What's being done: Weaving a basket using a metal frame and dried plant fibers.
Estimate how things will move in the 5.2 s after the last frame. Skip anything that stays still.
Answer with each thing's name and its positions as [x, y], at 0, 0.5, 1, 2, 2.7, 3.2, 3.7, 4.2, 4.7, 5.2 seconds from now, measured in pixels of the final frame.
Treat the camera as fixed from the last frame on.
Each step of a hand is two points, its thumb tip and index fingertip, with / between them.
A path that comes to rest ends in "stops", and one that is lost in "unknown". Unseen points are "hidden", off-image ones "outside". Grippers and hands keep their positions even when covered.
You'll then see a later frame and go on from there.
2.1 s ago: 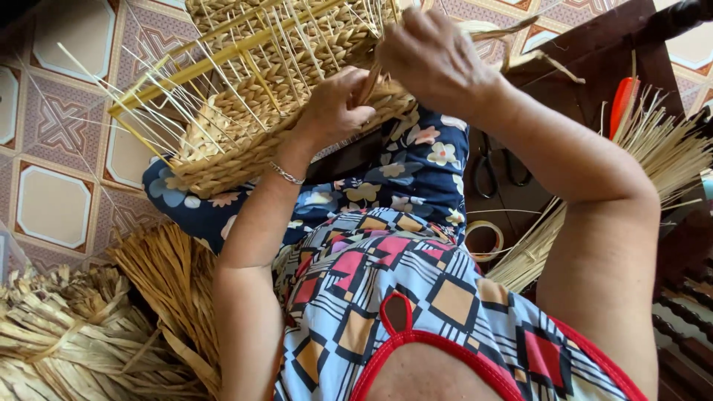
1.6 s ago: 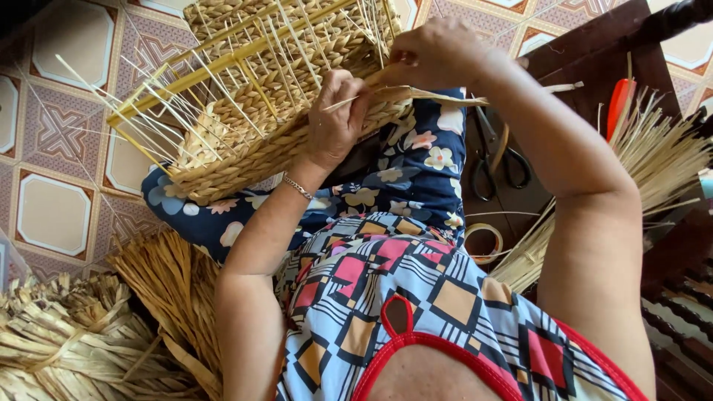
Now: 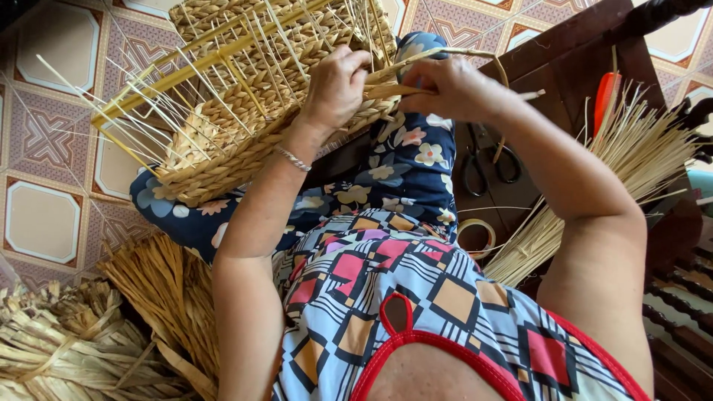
woven basket on metal frame: [258, 100] [262, 100] [256, 98] [258, 103] [251, 100] [258, 91] [256, 93] [255, 89] [250, 60] [267, 66]
tan dried fiber strand: [392, 90] [382, 71] [383, 64] hidden [409, 23] [404, 68] [411, 65] [403, 65] [386, 20] [270, 172]
pale dried fiber strand: [457, 51] [388, 85] [386, 87] [446, 72] [421, 55] [360, 2] [382, 12] outside [379, 1] [261, 161]
left hand: [357, 68]/[364, 66] [390, 99]/[376, 90] [369, 79]/[368, 73] [375, 59]/[374, 37] [381, 59]/[381, 42] [368, 54]/[362, 33] [368, 47]/[372, 49] [388, 47]/[375, 58] outside/[328, 15] [189, 120]/[195, 131]
right hand: [407, 93]/[410, 81] [399, 50]/[405, 49] [378, 70]/[394, 57] unknown

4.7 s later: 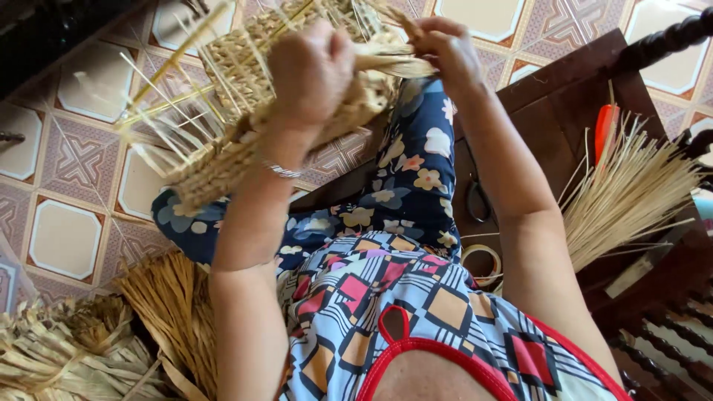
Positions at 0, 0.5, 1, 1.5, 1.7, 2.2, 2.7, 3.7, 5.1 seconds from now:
woven basket on metal frame: [267, 95] [284, 100] [279, 120] [280, 128] [284, 124] [274, 121] [275, 127] [269, 133] [279, 128]
tan dried fiber strand: [390, 65] [280, 195] [284, 209] [287, 204] [273, 192] [247, 161] [267, 150] [282, 156] [283, 166]
pale dried fiber strand: [384, 49] [272, 184] [275, 217] [274, 211] [268, 204] [275, 171] [293, 170] [325, 189] [286, 172]
left hand: [344, 30]/[339, 59] [211, 146]/[214, 155] [214, 170]/[202, 155] [211, 166]/[215, 161] [218, 157]/[223, 164] [229, 155]/[234, 173] [254, 175]/[235, 146] [257, 174]/[247, 154] [256, 166]/[262, 154]
right hand: [426, 38]/[418, 28] [396, 107]/[401, 101] [394, 111]/[395, 113] [375, 162]/[380, 163] [294, 223]/[275, 193] [262, 138]/[261, 133] [282, 128]/[284, 127] [292, 139]/[307, 135] [297, 157]/[304, 149]

